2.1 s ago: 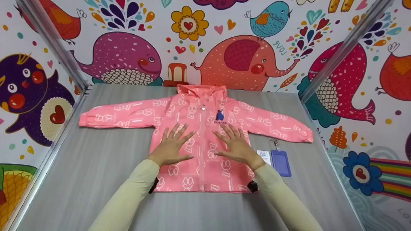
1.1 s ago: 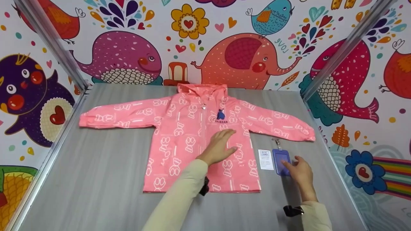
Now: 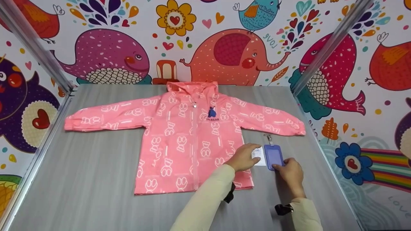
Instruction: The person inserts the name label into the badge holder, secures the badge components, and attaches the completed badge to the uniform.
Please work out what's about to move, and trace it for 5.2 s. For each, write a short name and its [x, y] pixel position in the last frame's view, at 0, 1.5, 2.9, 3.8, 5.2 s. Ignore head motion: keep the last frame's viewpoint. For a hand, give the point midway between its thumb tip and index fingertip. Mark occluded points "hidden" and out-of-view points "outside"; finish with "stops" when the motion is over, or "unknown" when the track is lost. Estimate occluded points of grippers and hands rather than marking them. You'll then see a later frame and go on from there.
blue badge holder frame: [274, 157] [242, 141] [196, 148] [194, 151] [191, 139]
blue badge back plate: [274, 157] [242, 142] [196, 149] [194, 151] [192, 140]
metal badge clip with clear strap: [269, 138] [238, 121] [195, 125] [195, 129] [194, 121]
left hand: [260, 155] [231, 134] [189, 139] [188, 144] [194, 133]
right hand: [280, 168] [251, 149] [207, 148] [192, 128] [193, 122]

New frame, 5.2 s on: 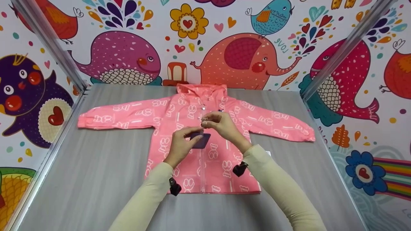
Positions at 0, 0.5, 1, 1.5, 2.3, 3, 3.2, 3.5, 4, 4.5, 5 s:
metal badge clip with clear strap: [204, 123] [203, 123] [204, 122] [203, 122] [206, 119] [205, 121] [210, 120] [229, 121] [242, 132] [232, 137] [225, 135]
left hand: [202, 134] [204, 135] [203, 133] [201, 136] [199, 132] [199, 137] [198, 137] stops
right hand: [202, 124] [202, 124] [202, 123] [203, 122] [204, 121] [205, 121] [209, 119] [230, 120] [242, 131] [234, 135] [231, 136]

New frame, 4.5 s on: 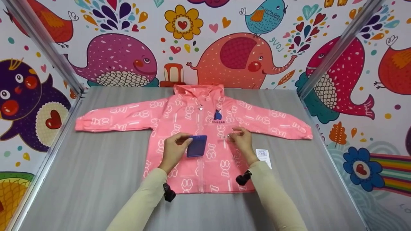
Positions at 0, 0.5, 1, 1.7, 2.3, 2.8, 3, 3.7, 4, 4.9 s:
blue badge holder frame: [196, 146] [197, 146] [198, 145] [198, 140] [198, 137] [199, 145] [198, 147] [195, 148] stops
blue badge back plate: [196, 146] [197, 147] [198, 146] [198, 140] [198, 137] [199, 145] [198, 147] stops
left hand: [193, 139] [193, 140] [193, 140] [196, 141] [188, 140] [187, 145] [188, 148] [187, 149] stops
right hand: [231, 134] [229, 136] [228, 134] [204, 131] [207, 135] [208, 141] [209, 142] [205, 150] stops

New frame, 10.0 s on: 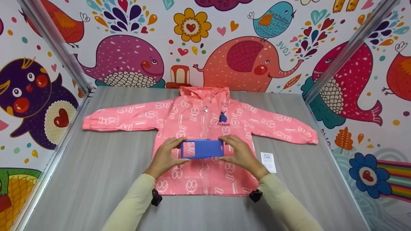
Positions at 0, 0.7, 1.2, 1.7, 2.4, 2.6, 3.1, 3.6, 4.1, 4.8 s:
blue badge holder frame: [196, 149] [195, 148] [194, 148] [191, 148] [188, 148] stops
blue badge back plate: [209, 148] [211, 148] [213, 148] [216, 148] [219, 147] [221, 147] [220, 150] stops
left hand: [188, 152] [187, 151] [186, 152] [184, 152] [180, 152] stops
right hand: [219, 152] [220, 151] [223, 151] [225, 151] [229, 151] stops

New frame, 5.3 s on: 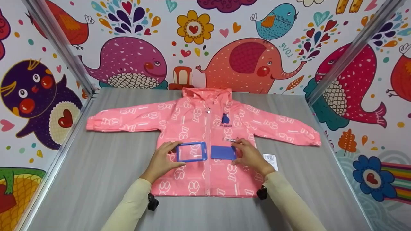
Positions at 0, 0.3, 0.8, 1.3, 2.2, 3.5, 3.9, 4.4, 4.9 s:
white printed name label: [271, 162] [271, 162] [271, 162] [271, 162] [271, 162] [270, 164] [271, 162] [272, 155] [272, 149]
right hand: [231, 156] [231, 156] [234, 153] [256, 151] [272, 158] [274, 159] [275, 158] [280, 151] [279, 146]

